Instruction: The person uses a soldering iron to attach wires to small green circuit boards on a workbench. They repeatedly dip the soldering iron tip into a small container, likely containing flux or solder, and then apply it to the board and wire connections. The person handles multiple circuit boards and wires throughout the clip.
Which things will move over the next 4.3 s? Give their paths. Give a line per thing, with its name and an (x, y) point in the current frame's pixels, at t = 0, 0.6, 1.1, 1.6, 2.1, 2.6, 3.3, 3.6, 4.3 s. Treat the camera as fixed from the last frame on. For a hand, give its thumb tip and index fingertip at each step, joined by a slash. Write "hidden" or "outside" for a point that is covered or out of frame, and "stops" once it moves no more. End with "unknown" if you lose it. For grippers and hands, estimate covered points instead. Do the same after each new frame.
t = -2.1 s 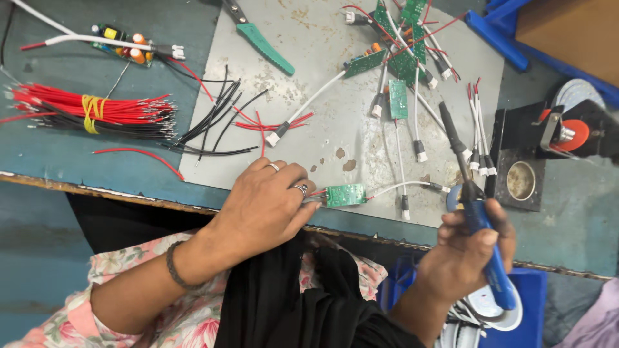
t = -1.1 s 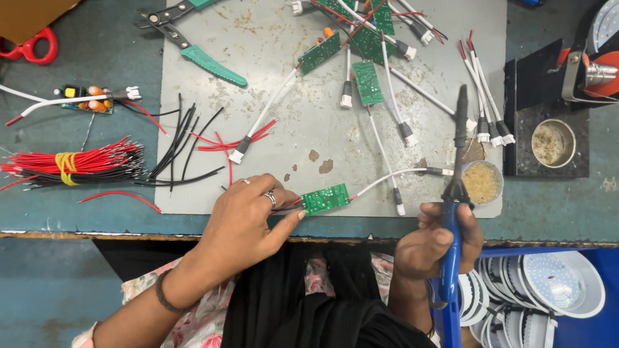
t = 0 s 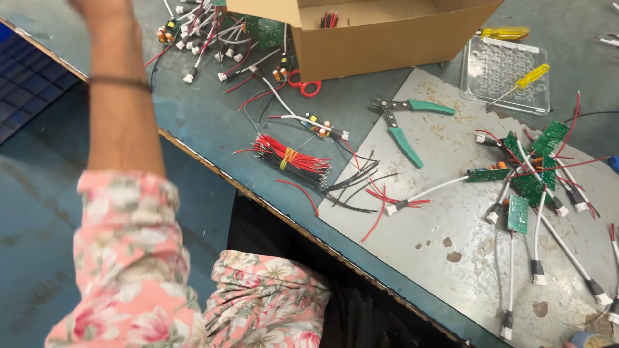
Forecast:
green circuit board with white cable: (518, 214) (518, 214) (518, 214) (518, 214) (514, 246) (461, 264) (452, 293) (448, 297) (443, 299)
left hand: (168, 5)/outside (227, 23)/outside (322, 109)/(316, 76) (531, 213)/(564, 228) (517, 243)/(532, 238) (478, 281)/(484, 257) (450, 297)/(453, 272) (428, 288)/(425, 278) (419, 280)/(417, 279)
right hand: (568, 339)/(600, 343) outside outside outside outside outside outside outside outside

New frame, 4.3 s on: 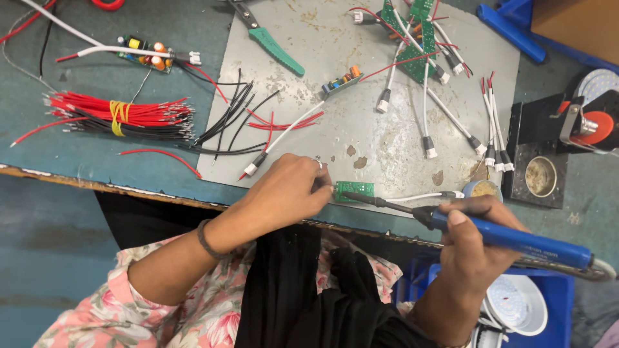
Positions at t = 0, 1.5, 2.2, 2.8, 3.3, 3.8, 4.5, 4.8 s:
blue soldering iron: (459, 224) (461, 211) (452, 212) (452, 213) (452, 215) (465, 217) (483, 209) (465, 199)
left hand: (326, 188)/(325, 185) (321, 189)/(321, 188) (324, 191)/(322, 190) (321, 191)/(320, 190) (321, 191)/(320, 190) (320, 190)/(319, 189) (236, 128)/(231, 121) (230, 133)/(226, 122)
right hand: (458, 215)/(452, 214) (460, 204)/(457, 202) (444, 205)/(441, 199) (449, 207)/(446, 203) (450, 207)/(448, 203) (467, 214)/(463, 207) (502, 223)/(497, 206) (484, 213)/(479, 197)

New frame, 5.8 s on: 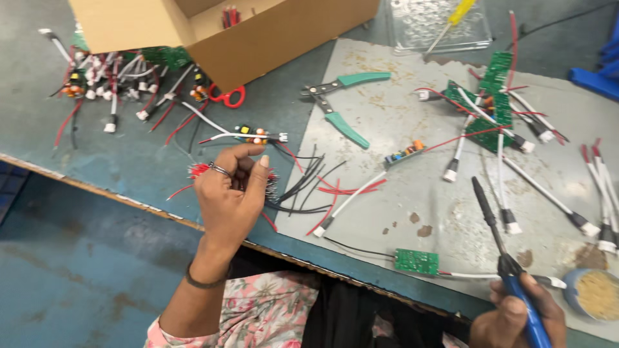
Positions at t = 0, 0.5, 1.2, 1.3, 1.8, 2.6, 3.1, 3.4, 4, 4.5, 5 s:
blue soldering iron: (513, 278) (511, 271) (502, 287) (519, 293) (518, 262) (505, 262) (510, 275) (521, 285) outside outside outside
short red wire: (269, 220) (269, 220) (269, 220) (269, 220) (269, 220) (274, 227) (338, 241) (382, 240) (556, 258) hidden hidden
left hand: (265, 159)/(258, 149) (283, 163)/(279, 151) (318, 170)/(328, 159) (290, 154)/(298, 145) (249, 216)/(252, 207) (272, 232)/(269, 224) (336, 245)/(335, 248) (379, 244)/(378, 247) (574, 264)/(566, 249) (571, 266)/(571, 256) (579, 271)/(581, 263)
right hand: (521, 301)/(526, 286) (517, 294)/(523, 282) (522, 304)/(519, 287) (538, 292)/(508, 292) (531, 271)/(510, 275) (518, 291)/(523, 270) (519, 295)/(521, 275) (524, 301)/(535, 280) outside outside outside

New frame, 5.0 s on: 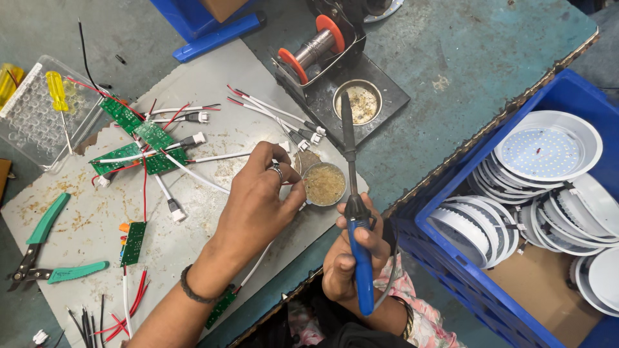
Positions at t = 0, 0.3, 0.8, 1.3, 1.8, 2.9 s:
blue soldering iron: (356, 211) (354, 209) (356, 209) (358, 208) (360, 186) (342, 130)
short red wire: hidden hidden hidden hidden (272, 192) (200, 282)
left hand: (302, 185)/(298, 178) (301, 183)/(297, 177) (300, 182)/(297, 176) (305, 182)/(300, 173) (267, 193)/(261, 193) (198, 289)/(196, 283)
right hand: (345, 260)/(362, 227) (345, 257)/(360, 225) (346, 256)/(361, 225) (346, 259)/(362, 225) (349, 232)/(367, 194) (316, 122)/(333, 125)

